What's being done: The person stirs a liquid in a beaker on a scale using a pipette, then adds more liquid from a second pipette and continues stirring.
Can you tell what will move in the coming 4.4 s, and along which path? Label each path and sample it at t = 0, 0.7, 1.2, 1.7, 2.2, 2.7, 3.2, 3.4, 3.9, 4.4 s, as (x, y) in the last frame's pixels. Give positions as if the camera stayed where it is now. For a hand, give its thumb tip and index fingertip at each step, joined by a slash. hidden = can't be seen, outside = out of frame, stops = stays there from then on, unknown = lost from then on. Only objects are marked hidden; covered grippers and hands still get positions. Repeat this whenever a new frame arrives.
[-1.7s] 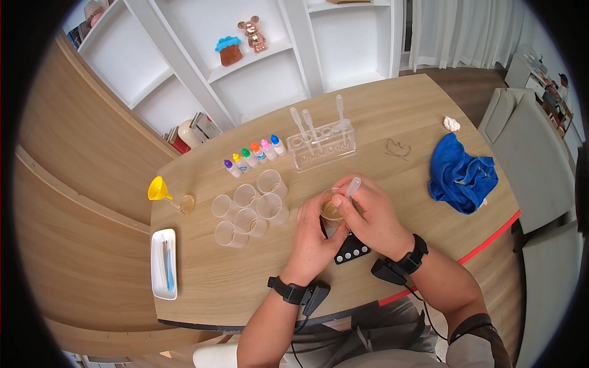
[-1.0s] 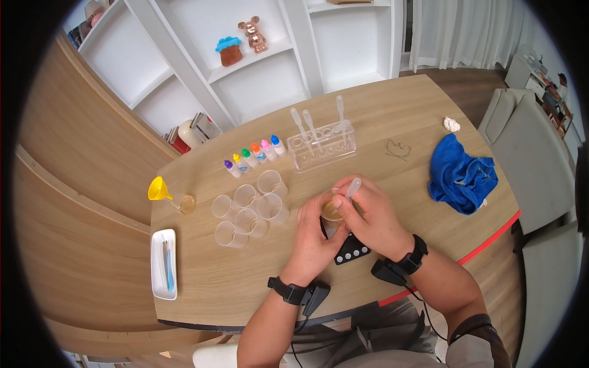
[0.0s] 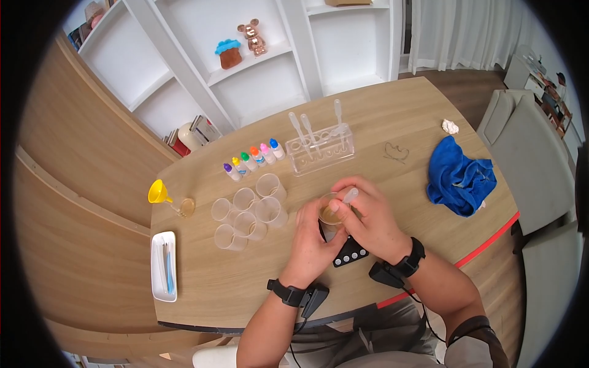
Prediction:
left hand: (341, 228)/(330, 197) (345, 227)/(326, 200) (346, 224)/(322, 200) (345, 224)/(323, 198) (345, 227)/(325, 196) (344, 227)/(328, 199) (344, 225)/(324, 199) (345, 226)/(324, 198) (342, 228)/(322, 194) (344, 226)/(316, 193)

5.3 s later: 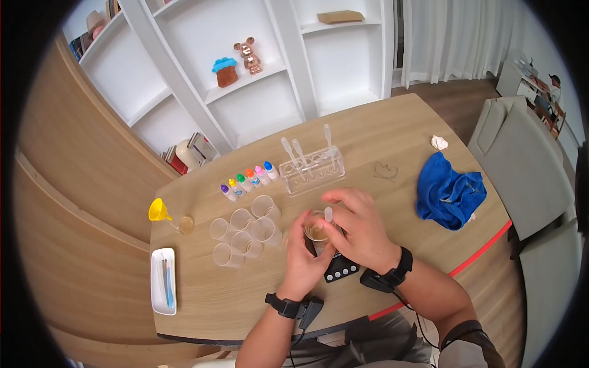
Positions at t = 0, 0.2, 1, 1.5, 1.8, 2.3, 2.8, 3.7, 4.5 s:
clear plastic pipette: (328, 224) (321, 227) (335, 214) (330, 218) (334, 221) (331, 220) stops
right hand: (320, 226)/(326, 217) (315, 230)/(319, 222) (325, 219)/(331, 200) (327, 220)/(329, 206) (326, 221)/(329, 213) stops

